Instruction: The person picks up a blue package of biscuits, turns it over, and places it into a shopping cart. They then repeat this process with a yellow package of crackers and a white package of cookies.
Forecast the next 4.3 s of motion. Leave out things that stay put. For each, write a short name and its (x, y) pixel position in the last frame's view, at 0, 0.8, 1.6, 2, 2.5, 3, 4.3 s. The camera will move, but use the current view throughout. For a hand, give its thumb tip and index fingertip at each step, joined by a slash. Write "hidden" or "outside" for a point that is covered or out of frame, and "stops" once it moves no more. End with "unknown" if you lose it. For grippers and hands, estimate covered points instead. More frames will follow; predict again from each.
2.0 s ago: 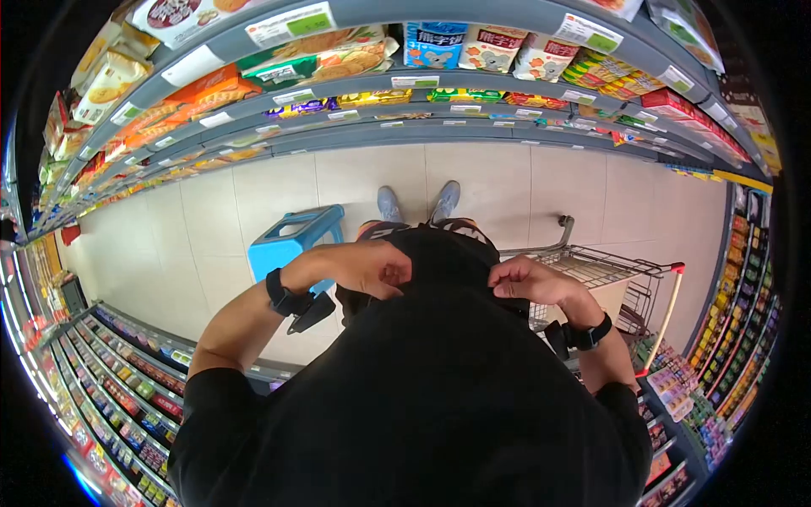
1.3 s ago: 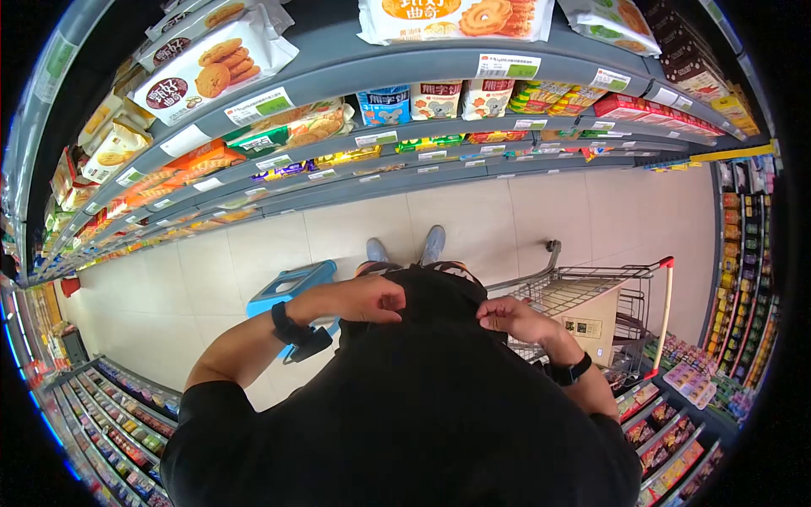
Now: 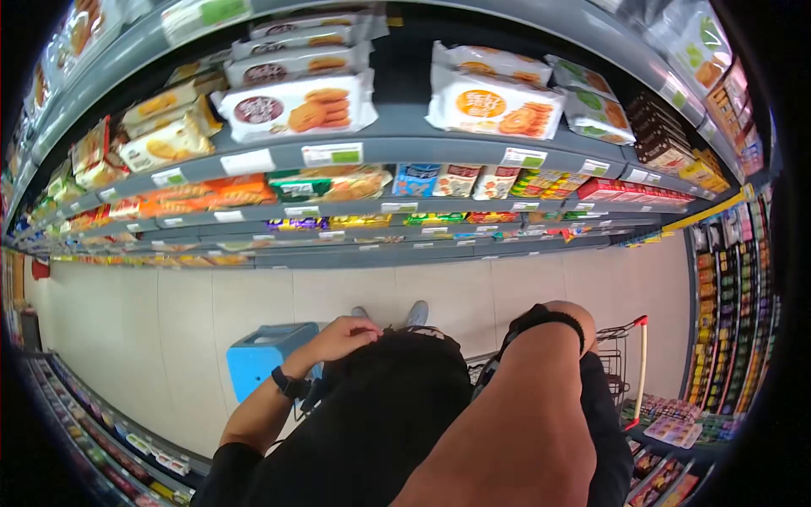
blue biscuit package: (416, 180) (416, 180) (416, 180) (416, 180) (416, 180) (427, 180) (524, 293)
left hand: (373, 336)/(380, 334) (71, 295)/(61, 257) (115, 423)/(104, 413) (250, 466)/(277, 462) (419, 191)/(416, 174) (419, 159)/(412, 156) (538, 291)/(535, 270)

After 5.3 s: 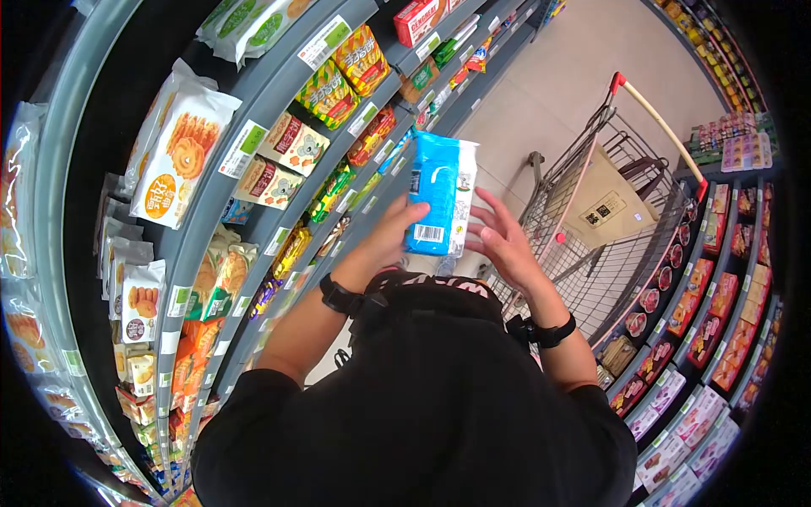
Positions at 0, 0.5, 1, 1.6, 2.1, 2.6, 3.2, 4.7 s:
blue biscuit package: (440, 196) (428, 208) (451, 204) (464, 195) (445, 208) (445, 213) (442, 218) (537, 250)
left hand: (429, 201)/(446, 189) (423, 227)/(417, 198) (431, 248)/(424, 202) (436, 259)/(423, 197) (440, 238)/(411, 191) (433, 241)/(418, 196) (430, 240)/(410, 200) (529, 245)/(524, 239)
right hand: (480, 232)/(477, 193) (448, 229)/(448, 201) (474, 201)/(460, 201) (490, 217)/(472, 190) (444, 249)/(462, 196) (447, 253)/(458, 200) (447, 252)/(452, 206) (537, 262)/(535, 258)

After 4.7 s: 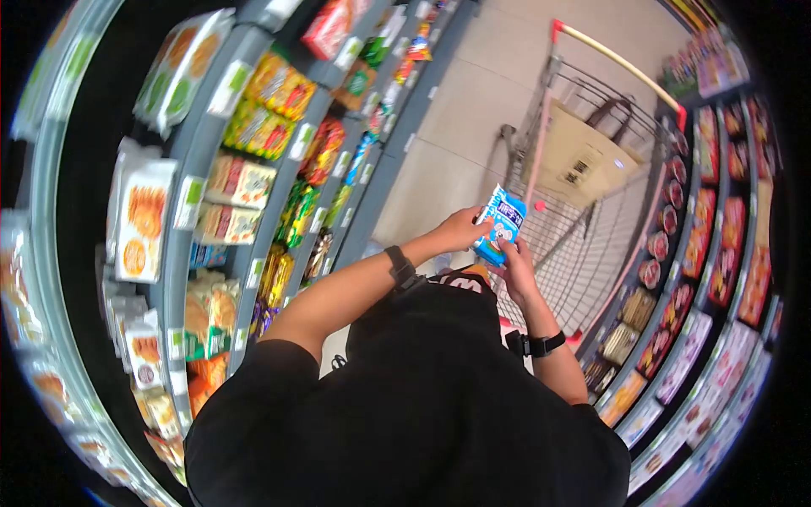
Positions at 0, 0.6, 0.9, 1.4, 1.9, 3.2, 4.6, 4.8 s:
blue biscuit package: (501, 227) (521, 285) (511, 292) (498, 293) stops
cream koala biscuit package: (228, 224) (228, 224) (228, 224) (228, 224) (234, 238) (311, 337) (553, 349) (546, 349)
left hand: (491, 224)/(487, 219) (475, 254)/(476, 248) (406, 242)/(406, 237) (309, 271)/(308, 260) (220, 264)/(207, 255) (284, 362)/(265, 345) (576, 338)/(579, 329) (563, 338)/(567, 332)
right hand: (502, 239)/(503, 235) (526, 285)/(520, 291) (512, 292)/(511, 298) (536, 230)/(536, 230) (254, 239)/(244, 214) (308, 351)/(278, 312) (555, 402)/(559, 356) (551, 402)/(554, 356)

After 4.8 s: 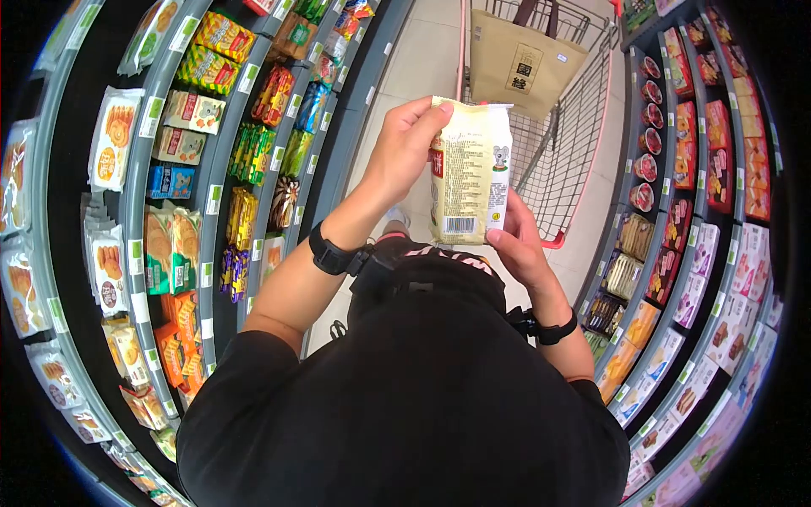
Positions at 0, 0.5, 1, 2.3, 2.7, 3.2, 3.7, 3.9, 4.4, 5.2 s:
cream koala biscuit package: (470, 172) (461, 173) (489, 156) (483, 163) (499, 165) (478, 198) (469, 206) (466, 203) (447, 183) (447, 183)
cream koala biscuit package: (194, 112) (194, 112) (194, 112) (194, 112) (194, 112) (194, 112) (194, 112) (194, 112) (196, 116) (222, 126)
left hand: (446, 105)/(466, 117) (432, 108)/(453, 121) (481, 198)/(455, 107) (454, 178)/(456, 117) (475, 157)/(483, 152) (479, 193)/(470, 209) (393, 177)/(399, 174) (311, 159)/(313, 151) (196, 119)/(183, 126) (223, 142)/(200, 126)
right hand: (491, 231)/(483, 179) (486, 234)/(476, 178) (479, 219)/(501, 168) (526, 191)/(505, 164) (516, 189)/(517, 168) (491, 204)/(485, 198) (473, 197)/(471, 199) (469, 194)/(469, 193) (474, 178)/(476, 181) (387, 128)/(387, 114)

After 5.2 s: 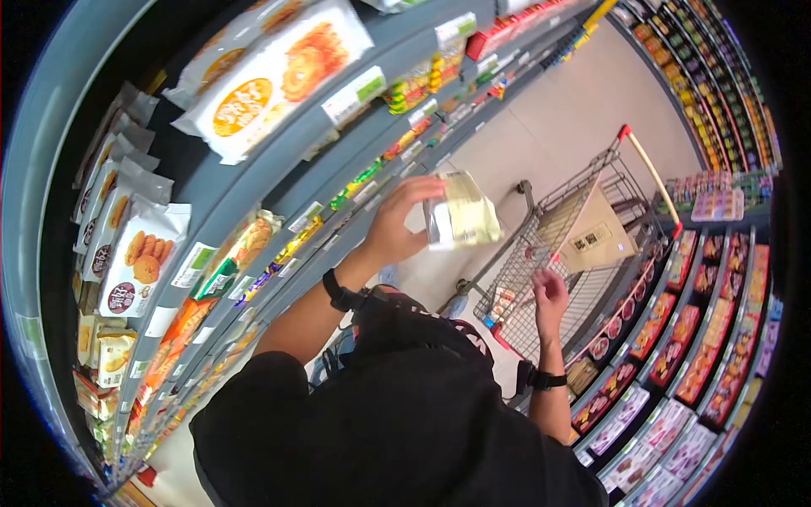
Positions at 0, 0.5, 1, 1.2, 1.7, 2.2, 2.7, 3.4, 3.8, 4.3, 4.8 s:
cream koala biscuit package: (460, 213) (562, 291) (522, 281) (487, 279) (448, 261) (435, 260) (438, 254) (452, 215) (389, 215) (409, 198) (427, 203)
wire shopping cart with red trim: (570, 260) (570, 260) (569, 262) (569, 267) (566, 258) (566, 252) (551, 237) (533, 196) (526, 187) (530, 191) (540, 189)
left hand: (443, 226)/(440, 193) (552, 323)/(551, 277) (517, 316)/(508, 260) (481, 317)/(470, 255) (435, 297)/(425, 234) (418, 299)/(405, 237) (429, 296)/(411, 230) (461, 247)/(424, 195) (396, 250)/(362, 197) (409, 232)/(381, 179) (422, 239)/(392, 174)
right hand: (538, 283)/(542, 271) (551, 332)/(561, 298) (498, 324)/(503, 313) (505, 321)/(509, 320) (482, 304)/(483, 305) (477, 285)/(483, 286) (457, 254)/(467, 245) (442, 263)/(447, 242) (432, 266)/(437, 263) (439, 263)/(443, 261) (448, 255)/(438, 194)

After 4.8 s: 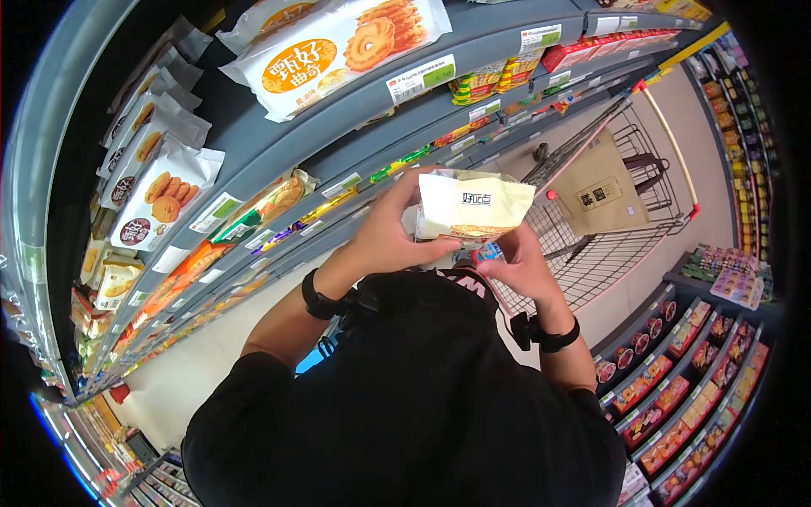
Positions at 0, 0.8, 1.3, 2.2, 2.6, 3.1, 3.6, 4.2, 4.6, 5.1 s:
cream koala biscuit package: (470, 209) (449, 208) (497, 227) (534, 273) (511, 273) (504, 275) (504, 275) (504, 275) hidden hidden
blue biscuit package: (324, 134) (324, 134) (324, 134) (324, 134) (324, 134) hidden hidden (390, 194) (524, 286) (567, 290)
left hand: (456, 247)/(443, 171) (454, 210)/(447, 162) (469, 233)/(483, 213) (498, 255)/(496, 255) (412, 165)/(416, 150) (326, 135)/(310, 119) (323, 133)/(315, 122) (388, 210)/(386, 205) (549, 266)/(547, 260) (574, 298)/(576, 265)
right hand: (477, 267)/(484, 202) (483, 254)/(495, 210) (495, 251)/(506, 212) (528, 275)/(522, 277) (516, 263)/(513, 267) (514, 275)/(512, 271) (516, 276)/(514, 275) (518, 256)/(515, 248) (532, 312)/(541, 261) (583, 304)/(582, 282)

